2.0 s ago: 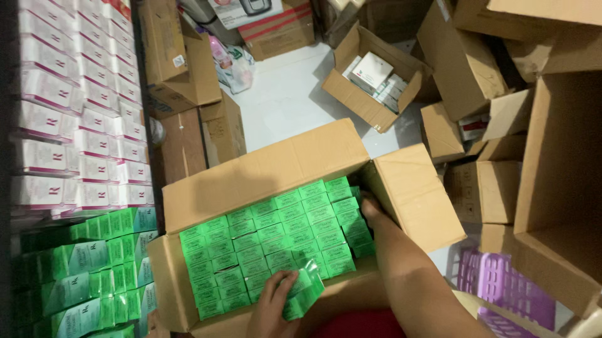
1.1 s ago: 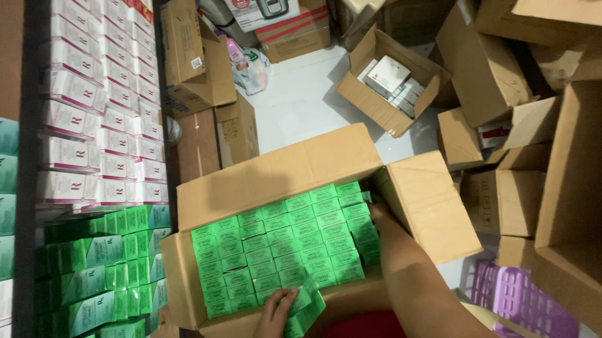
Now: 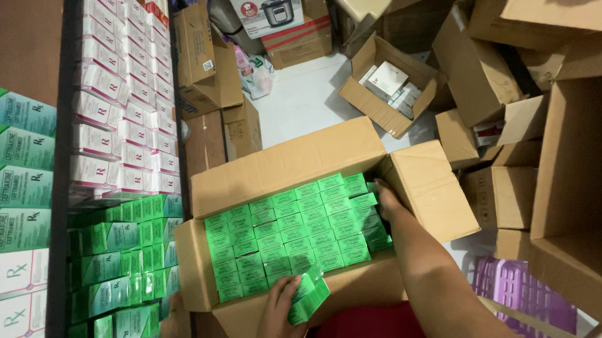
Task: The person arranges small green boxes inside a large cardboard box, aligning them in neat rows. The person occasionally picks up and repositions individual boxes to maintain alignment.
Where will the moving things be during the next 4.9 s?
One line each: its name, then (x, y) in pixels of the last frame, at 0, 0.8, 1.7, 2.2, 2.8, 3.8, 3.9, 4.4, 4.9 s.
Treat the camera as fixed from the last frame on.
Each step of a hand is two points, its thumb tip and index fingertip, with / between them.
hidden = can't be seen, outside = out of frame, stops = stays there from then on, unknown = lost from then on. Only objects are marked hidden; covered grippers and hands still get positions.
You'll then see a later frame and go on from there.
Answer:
small green Rx medicine box: (309, 297) (308, 304) (303, 307) (303, 308) (328, 229) (332, 207) stops
left hand: (303, 317)/(298, 277) (305, 319)/(297, 284) (303, 326)/(291, 291) (300, 328)/(292, 291) (324, 252)/(324, 209) (330, 223)/(323, 188) stops
right hand: (371, 179)/(367, 177) (363, 189)/(370, 173) (361, 192)/(371, 174) (368, 188)/(372, 179) (372, 177)/(369, 179) (378, 190)/(376, 184) (379, 194)/(378, 183) (374, 191)/(367, 180) (366, 180)/(363, 174)

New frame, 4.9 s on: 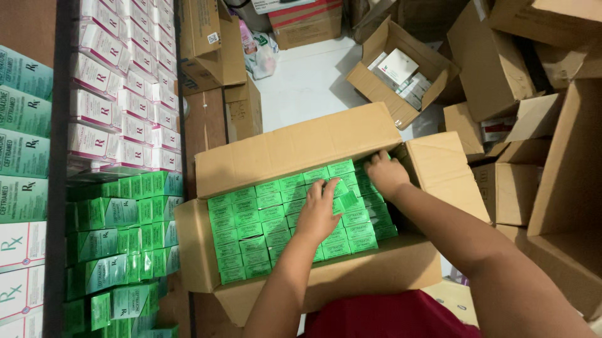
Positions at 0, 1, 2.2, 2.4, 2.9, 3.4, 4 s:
small green medicine box: hidden hidden (371, 162) (374, 164) (385, 163) (383, 163) (389, 176)
right hand: (378, 173)/(375, 167) (378, 172)/(373, 168) (375, 168)/(375, 165) (385, 165)/(383, 159) (384, 182)/(380, 165) (378, 177)/(389, 169) (386, 172)/(383, 176)

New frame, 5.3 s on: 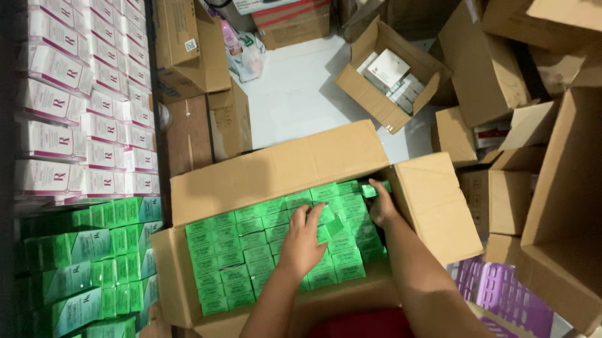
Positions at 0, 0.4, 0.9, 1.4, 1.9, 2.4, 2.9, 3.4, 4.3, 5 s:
small green Rx medicine box: (330, 223) (331, 212) (359, 213) (357, 222) (356, 216) (357, 217) (356, 214) stops
small green medicine box: (375, 189) (373, 182) (367, 183) (370, 178) stops
left hand: (325, 242)/(321, 203) (330, 230)/(320, 192) (357, 232)/(348, 193) (351, 240)/(350, 200) (352, 237)/(348, 197) (351, 238)/(348, 197) (353, 231)/(348, 192) (352, 233)/(349, 194) (353, 224)/(348, 185) (354, 226)/(348, 187)
right hand: (372, 178)/(366, 176) (386, 175)/(376, 172) (373, 177)/(360, 181) (372, 173)/(366, 184) (373, 174)/(368, 184) (378, 170)/(362, 172) (371, 177)/(365, 180) (375, 174)/(361, 177) (372, 175)/(352, 183) (381, 174)/(363, 174)

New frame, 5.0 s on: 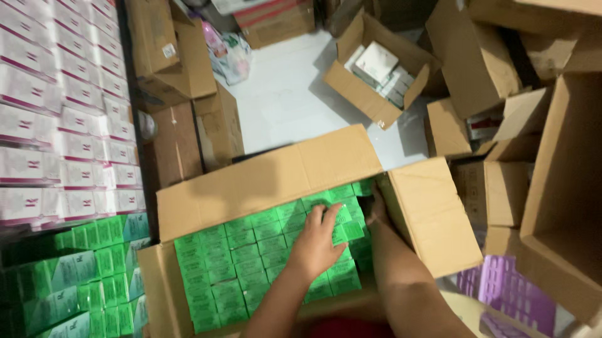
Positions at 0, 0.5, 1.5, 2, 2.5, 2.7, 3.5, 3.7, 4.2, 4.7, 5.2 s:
small green Rx medicine box: (347, 227) (347, 224) (347, 223) (345, 224) (347, 222) (350, 222) (353, 199) (354, 199) (354, 204) (343, 211) (275, 248)
small green medicine box: hidden hidden hidden hidden hidden hidden hidden hidden (359, 233) (359, 245) (364, 249)
left hand: (346, 244)/(338, 203) (345, 243)/(336, 203) (345, 240)/(336, 199) (344, 240)/(335, 199) (344, 240)/(335, 198) (348, 243)/(341, 201) (353, 228)/(346, 191) (351, 236)/(341, 193) (347, 249)/(343, 196) (334, 221)/(324, 199) (275, 261)/(242, 245)
right hand: (375, 180)/(356, 181) (371, 186)/(361, 188) (361, 206)/(375, 182) (360, 210)/(374, 184) (361, 212)/(376, 184) (361, 216)/(374, 190) (360, 211)/(374, 190) (350, 215)/(365, 194) (363, 259)/(359, 233) (360, 260)/(360, 230) (363, 198)/(364, 189)

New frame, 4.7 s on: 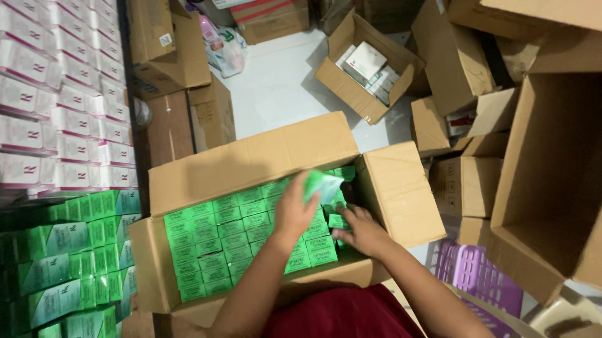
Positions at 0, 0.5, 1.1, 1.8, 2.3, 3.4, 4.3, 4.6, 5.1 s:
small green Rx medicine box: (323, 187) (260, 220) stops
small green medicine box: (339, 222) (343, 225) (343, 225) (343, 225) (345, 243) stops
left hand: (314, 195)/(305, 175) (258, 231)/(228, 215) (252, 237)/(230, 220) (317, 228)/(319, 206) (330, 225)/(326, 202) (334, 210)/(336, 193) (340, 197)/(344, 179) (337, 200)/(336, 186) (334, 200)/(332, 187)
right hand: (338, 233)/(339, 206) (346, 183)/(348, 175) (347, 182)/(343, 171) (348, 182)/(349, 179) (358, 215)/(362, 211) (348, 190)/(345, 179) (350, 186)/(343, 176) (345, 186)/(343, 175) (344, 182)/(343, 169)

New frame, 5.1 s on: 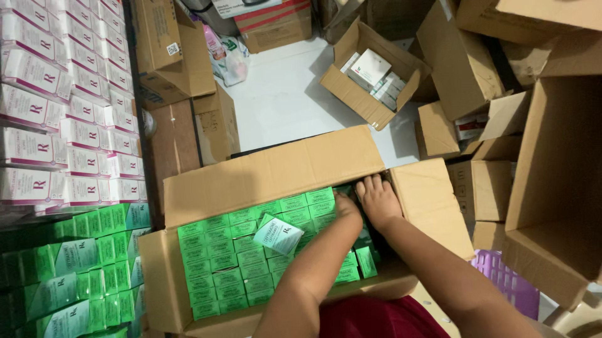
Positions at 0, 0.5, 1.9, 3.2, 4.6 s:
left hand: (350, 210)/(346, 196) (350, 216)/(351, 197) (343, 221)/(354, 200) (358, 207)/(363, 190) (352, 212)/(362, 196)

